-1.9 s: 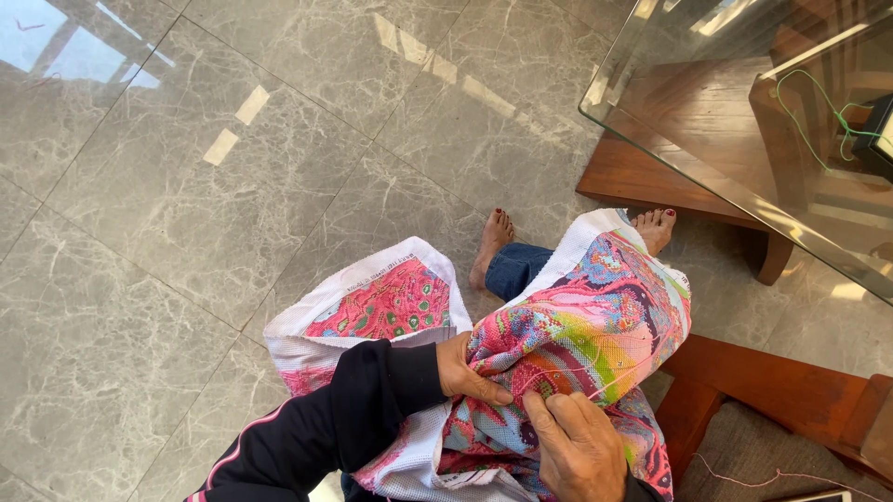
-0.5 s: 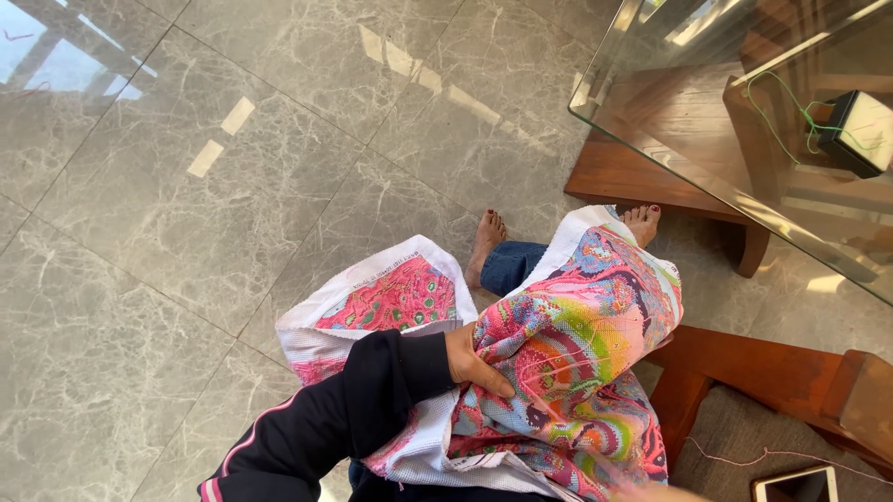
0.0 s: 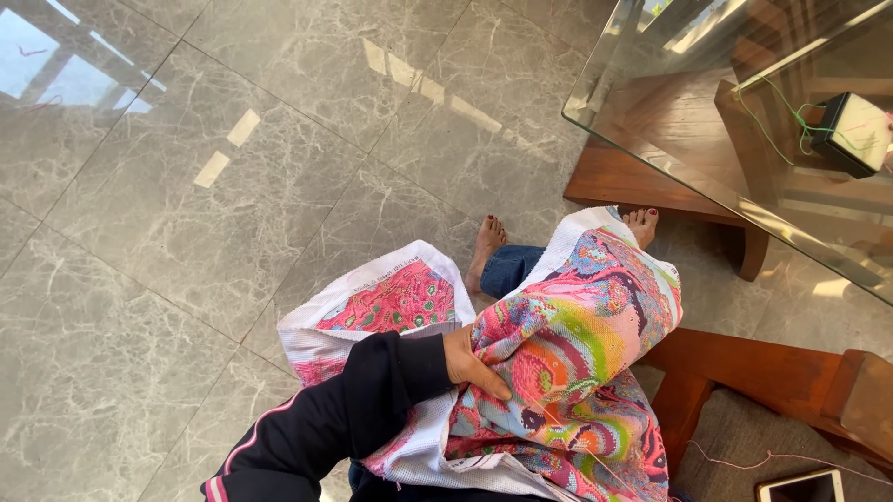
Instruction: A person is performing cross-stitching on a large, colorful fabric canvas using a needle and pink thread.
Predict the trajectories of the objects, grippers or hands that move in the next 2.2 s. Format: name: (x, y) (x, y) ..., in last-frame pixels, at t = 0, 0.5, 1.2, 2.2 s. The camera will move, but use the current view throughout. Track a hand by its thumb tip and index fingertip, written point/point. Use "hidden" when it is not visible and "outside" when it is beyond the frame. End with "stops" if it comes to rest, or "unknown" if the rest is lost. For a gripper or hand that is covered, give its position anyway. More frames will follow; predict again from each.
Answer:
needle with pink thread: hidden (803, 476) (532, 393) (533, 395)

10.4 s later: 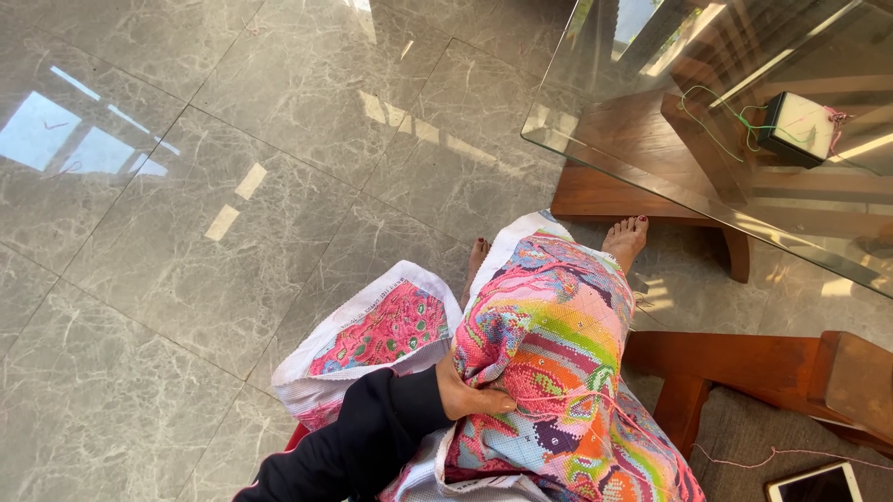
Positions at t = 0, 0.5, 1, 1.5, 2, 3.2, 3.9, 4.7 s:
colorful cross-stitch fabric canvas: (505, 360) (501, 359) (495, 358) (495, 350) stops
needle with pink thread: hidden hidden (507, 397) (591, 310) (721, 340) (514, 374) stops
left hand: (518, 407)/(533, 363) (511, 405)/(529, 363) (505, 396)/(516, 369) (496, 396)/(512, 362) (494, 395)/(512, 355) (497, 386)/(514, 359) (499, 388)/(512, 366) (501, 385)/(515, 359)

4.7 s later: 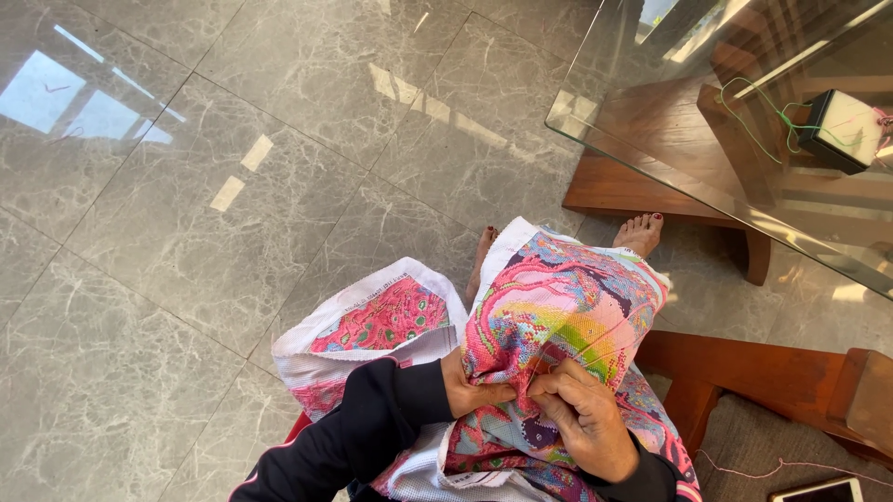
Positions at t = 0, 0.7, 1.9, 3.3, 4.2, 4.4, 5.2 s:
left hand: (515, 393)/(531, 365) (520, 402)/(540, 367) (519, 405)/(531, 379) (513, 403)/(525, 383) (516, 400)/(526, 383) (515, 399)/(528, 377) (524, 384)/(532, 351)

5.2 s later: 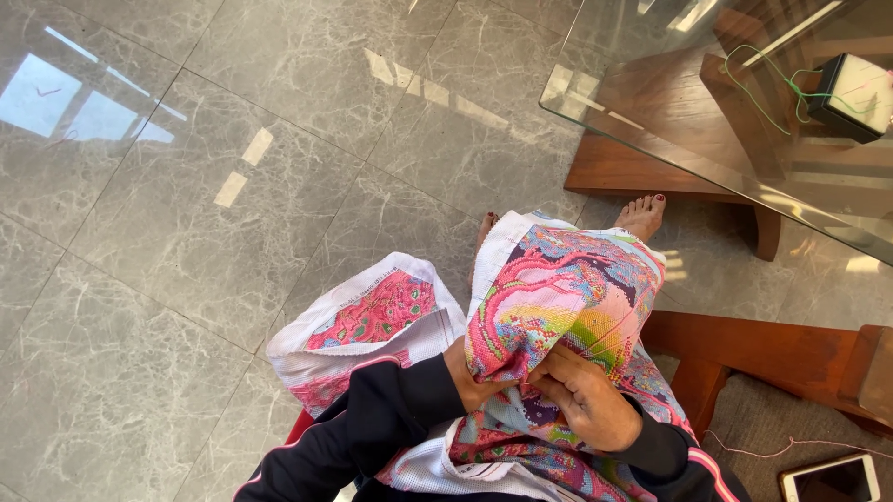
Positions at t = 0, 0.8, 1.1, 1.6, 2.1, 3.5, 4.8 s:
left hand: (522, 376)/(529, 342) (514, 384)/(525, 358) (518, 376)/(520, 339) (519, 378)/(528, 358) (520, 387)/(533, 355) (517, 395)/(527, 370) (515, 391)/(528, 359)

